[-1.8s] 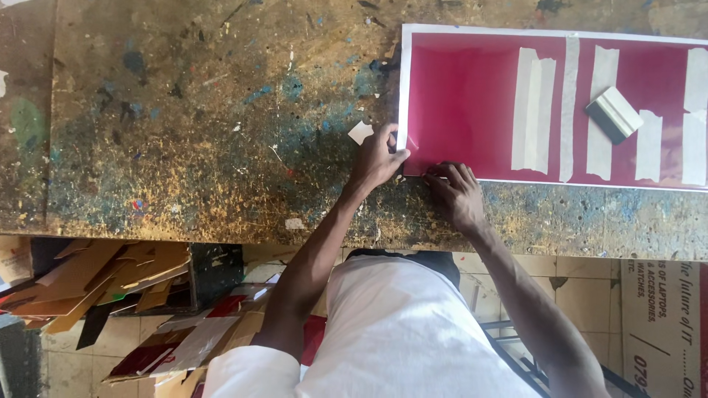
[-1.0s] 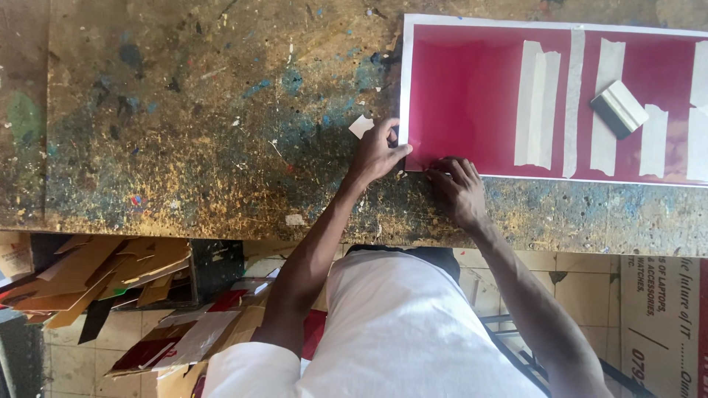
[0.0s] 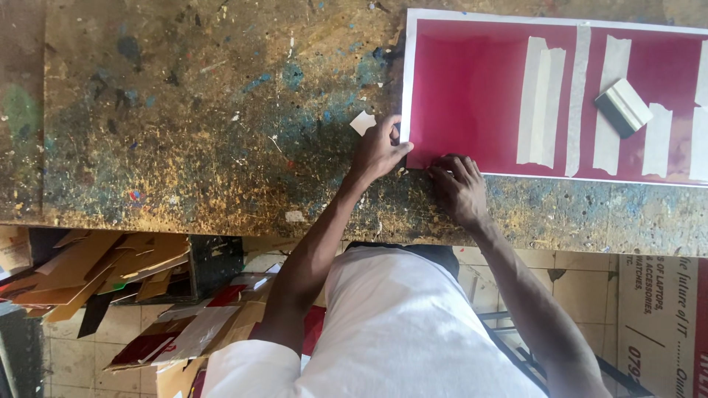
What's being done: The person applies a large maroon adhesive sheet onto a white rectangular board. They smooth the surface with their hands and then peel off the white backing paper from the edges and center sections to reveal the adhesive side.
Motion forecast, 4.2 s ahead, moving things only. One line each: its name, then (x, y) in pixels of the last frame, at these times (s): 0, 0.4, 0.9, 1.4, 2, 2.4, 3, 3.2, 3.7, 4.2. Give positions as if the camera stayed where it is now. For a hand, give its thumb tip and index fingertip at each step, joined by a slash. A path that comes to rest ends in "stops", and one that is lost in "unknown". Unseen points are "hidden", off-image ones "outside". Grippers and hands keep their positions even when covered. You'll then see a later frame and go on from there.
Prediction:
left hand: (407, 148)/(400, 124) (407, 147)/(400, 122) (407, 146)/(399, 122) (410, 144)/(403, 119) (411, 140)/(405, 118) (407, 143)/(403, 122) (409, 146)/(403, 122) (408, 145)/(403, 122) (430, 152)/(400, 100) (422, 153)/(403, 116)

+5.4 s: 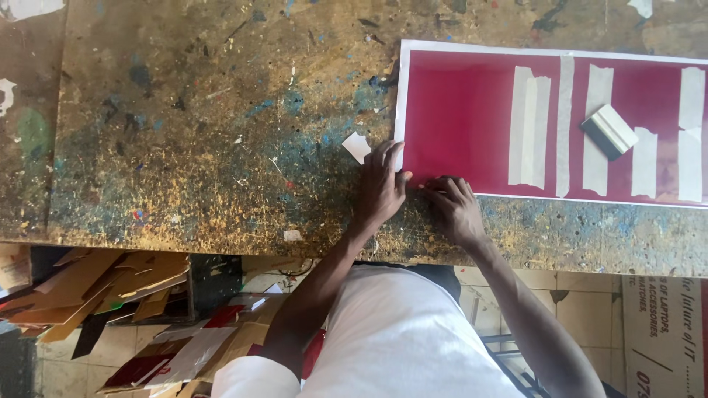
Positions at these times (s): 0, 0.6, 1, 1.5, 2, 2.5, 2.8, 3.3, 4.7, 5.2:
maroon adhesive sheet with white backing: (554, 124) (566, 125) (574, 120) (576, 118) (573, 116) (574, 113) stops
left hand: (411, 174)/(403, 142) (410, 149)/(399, 113) (419, 84)/(399, 43) (417, 71)/(394, 22) (407, 59)/(400, 26) (413, 57)/(404, 23) (413, 55)/(405, 20) (412, 43)/(407, 17) (422, 45)/(427, 29) (434, 33)/(438, 26)
right hand: (433, 200)/(421, 191) (433, 202)/(422, 192) (435, 201)/(424, 192) (432, 101)/(434, 80) (432, 65)/(438, 35) (434, 63)/(429, 53) (431, 68)/(424, 48) (417, 62)/(422, 30) (433, 51)/(435, 52) (437, 58)/(438, 55)

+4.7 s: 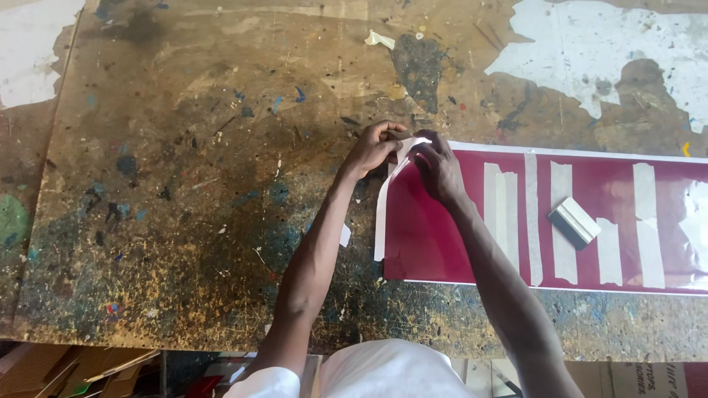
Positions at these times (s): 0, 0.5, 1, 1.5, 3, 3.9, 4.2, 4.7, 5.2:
larger torn piece of white backing paper: (406, 147) (406, 140) (410, 148) (409, 144) (375, 162) (312, 151) stops
left hand: (401, 145)/(405, 131) (411, 139)/(415, 132) (418, 146)/(420, 143) (418, 136)/(422, 123) (362, 149)/(362, 146) (382, 170)/(375, 156) (389, 181)/(381, 160) (391, 187)/(384, 169) (390, 185)/(379, 162)
right hand: (411, 155)/(413, 156) (415, 161)/(415, 158) (422, 146)/(420, 141) (425, 148)/(430, 143) (425, 155)/(427, 151) (413, 151)/(412, 143) (410, 147)/(409, 140) (411, 147)/(417, 134) (412, 147)/(415, 135)

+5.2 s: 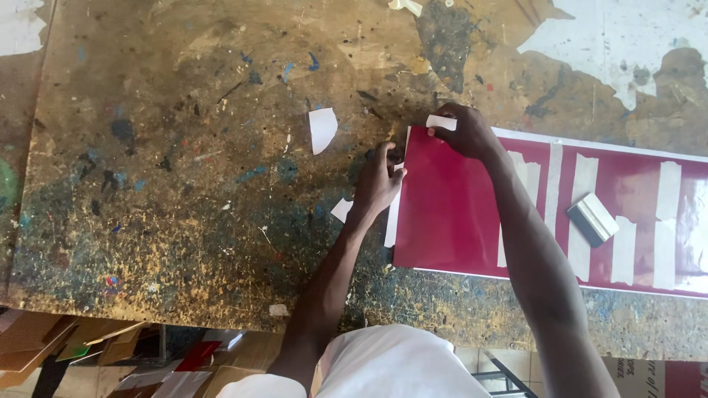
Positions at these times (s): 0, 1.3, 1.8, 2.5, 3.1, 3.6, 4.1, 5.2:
left hand: (404, 173)/(394, 147) (402, 162)/(394, 140) (403, 160)/(396, 142) (407, 163)/(399, 140) (406, 162)/(398, 140) (407, 162)/(399, 143) (407, 162)/(399, 143) (415, 143)/(403, 114)

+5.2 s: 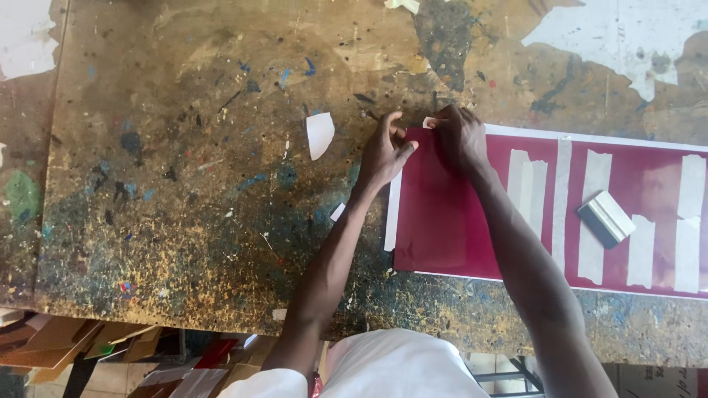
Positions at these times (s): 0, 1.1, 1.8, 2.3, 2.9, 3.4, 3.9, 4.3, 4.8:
maroon adhesive sheet with white backing: (568, 208) (569, 216) (579, 224) (578, 222) (574, 216) stops
left hand: (412, 144)/(399, 115) (433, 133)/(433, 110) (429, 136)/(433, 117) (430, 135)/(436, 118) (429, 134)/(433, 116) (427, 133)/(433, 115) (423, 128)/(436, 119) stops
right hand: (423, 122)/(436, 121) (432, 120)/(439, 124) (431, 184)/(434, 167) (424, 179)/(428, 159) (449, 158)/(458, 139) (419, 172)/(423, 155) stops

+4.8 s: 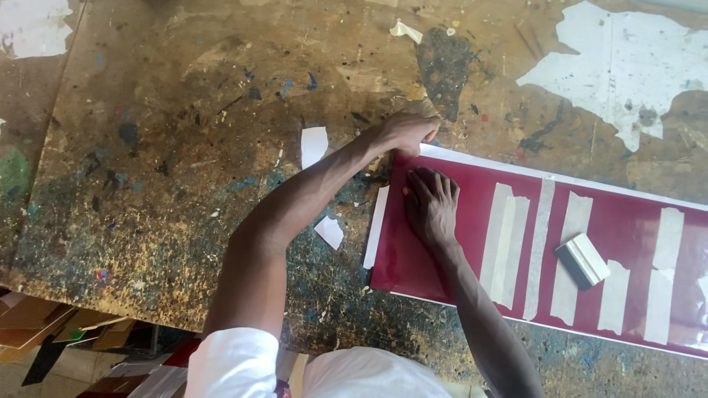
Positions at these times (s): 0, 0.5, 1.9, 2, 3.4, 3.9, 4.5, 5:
maroon adhesive sheet with white backing: (545, 249) (545, 249) (548, 254) (548, 256) (550, 257) (557, 258) stops
left hand: (410, 150)/(424, 141) (414, 155)/(420, 134) (403, 149)/(416, 134) (403, 148)/(415, 133) (433, 158)/(449, 144) (478, 184)/(494, 174) (478, 181)/(495, 169) (481, 183)/(511, 165)
right hand: (403, 188)/(409, 174) (404, 188)/(409, 175) (404, 190)/(410, 177) (404, 190)/(410, 177) (425, 187)/(421, 180) (502, 197)/(502, 177) (511, 197)/(510, 177) (519, 195)/(511, 177)

